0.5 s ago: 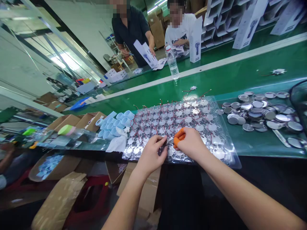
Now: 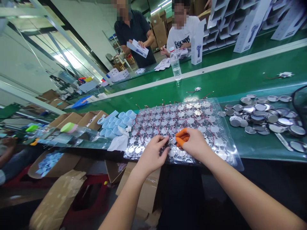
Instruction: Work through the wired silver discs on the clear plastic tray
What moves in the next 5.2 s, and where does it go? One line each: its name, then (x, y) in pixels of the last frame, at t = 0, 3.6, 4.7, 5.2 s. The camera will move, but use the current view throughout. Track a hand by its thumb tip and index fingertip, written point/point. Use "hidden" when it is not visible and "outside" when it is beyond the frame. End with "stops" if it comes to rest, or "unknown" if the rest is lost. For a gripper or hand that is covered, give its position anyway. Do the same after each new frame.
wired star-edged silver disc: (168, 142) hidden (187, 86) (200, 81)
left hand: (169, 148)/(172, 138) (235, 106)/(244, 99) (180, 93)/(178, 91) (138, 126)/(137, 122)

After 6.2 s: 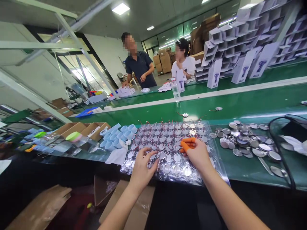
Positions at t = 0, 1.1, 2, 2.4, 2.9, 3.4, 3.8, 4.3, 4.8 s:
wired star-edged silver disc: hidden (166, 158) (167, 158) (166, 159) (166, 157) (166, 157) (165, 159) (163, 153) (163, 152)
left hand: (157, 159)/(158, 153) (166, 162)/(169, 155) (167, 162)/(170, 156) (167, 163)/(171, 156) (164, 165)/(167, 161) (164, 165)/(168, 162) (167, 169)/(173, 160) (163, 157)/(166, 151) (163, 158)/(166, 151)
right hand: (181, 142)/(183, 141) (176, 155)/(175, 152) (178, 157)/(176, 156) (178, 158)/(176, 156) (179, 154)/(179, 152) (181, 153)/(180, 151) (182, 153)/(182, 150) (177, 154)/(178, 151) (170, 154)/(172, 152)

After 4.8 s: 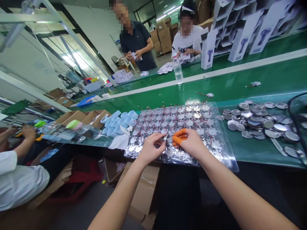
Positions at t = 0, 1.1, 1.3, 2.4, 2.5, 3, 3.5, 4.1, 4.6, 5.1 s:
wired star-edged silver disc: (166, 137) (170, 139) (171, 139) (163, 137) (165, 139) (169, 139) (162, 140) (161, 140) (199, 116) (187, 126)
round silver metal cap: (166, 137) (170, 139) (170, 140) (155, 138) (157, 140) (162, 141) (160, 141) (162, 141) (178, 122) hidden
left hand: (165, 143)/(168, 136) (168, 143)/(173, 137) (170, 143)/(173, 137) (151, 138)/(152, 131) (154, 141)/(154, 133) (159, 143)/(159, 135) (157, 142)/(158, 134) (157, 141)/(159, 134) (181, 128)/(179, 114) (230, 109)/(235, 100)
right hand: (173, 138)/(175, 136) (178, 141)/(176, 139) (179, 141)/(177, 139) (176, 134)/(177, 133) (174, 136)/(175, 134) (175, 139)/(173, 137) (173, 139)/(172, 137) (173, 139)/(172, 137) (188, 127)/(186, 125) unknown

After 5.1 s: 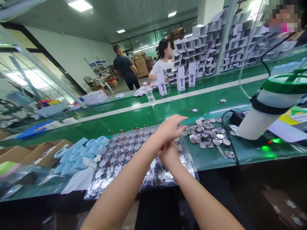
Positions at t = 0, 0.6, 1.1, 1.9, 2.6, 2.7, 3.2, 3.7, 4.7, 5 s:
wired star-edged silver disc: (135, 155) (135, 159) (152, 121) stops
left hand: (186, 128)/(188, 121) (141, 165)/(144, 158) (146, 123)/(147, 118) (104, 176)/(103, 166) (131, 172)/(133, 162) (134, 172)/(137, 160) (141, 168)/(144, 160) (142, 168)/(145, 160) (139, 168)/(140, 159) (139, 169)/(141, 160)

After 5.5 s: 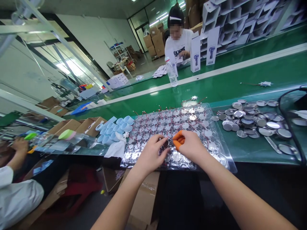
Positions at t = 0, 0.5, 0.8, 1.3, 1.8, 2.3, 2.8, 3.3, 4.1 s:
wired star-edged silver disc: (169, 142) (166, 141) (165, 142) (166, 141) (167, 142) (167, 143) (167, 144) (153, 137) hidden
left hand: (168, 148)/(171, 139) (165, 144)/(167, 137) (163, 145)/(165, 139) (163, 146)/(163, 138) (163, 146)/(163, 141) (164, 146)/(166, 142) (164, 146)/(168, 143) (152, 139)/(150, 133) (234, 112)/(244, 103)
right hand: (176, 143)/(174, 141) (175, 143)/(174, 140) (173, 143)/(174, 140) (169, 141)/(170, 139) (171, 143)/(171, 140) (171, 147)/(171, 144) (173, 147)/(172, 144) (173, 146)/(173, 142) (182, 128)/(182, 125)

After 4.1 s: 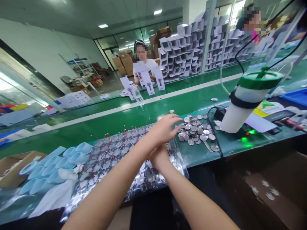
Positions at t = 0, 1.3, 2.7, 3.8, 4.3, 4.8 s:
left hand: (179, 128)/(184, 121) (101, 147)/(104, 143) (123, 176)/(131, 164) (124, 174)/(135, 160) (127, 167)/(130, 159) (129, 168)/(132, 159)
right hand: (146, 148)/(146, 145) (146, 145)/(150, 143) (139, 156)/(141, 153) (141, 154)/(143, 151) (137, 161)/(138, 158) (136, 164)/(137, 160)

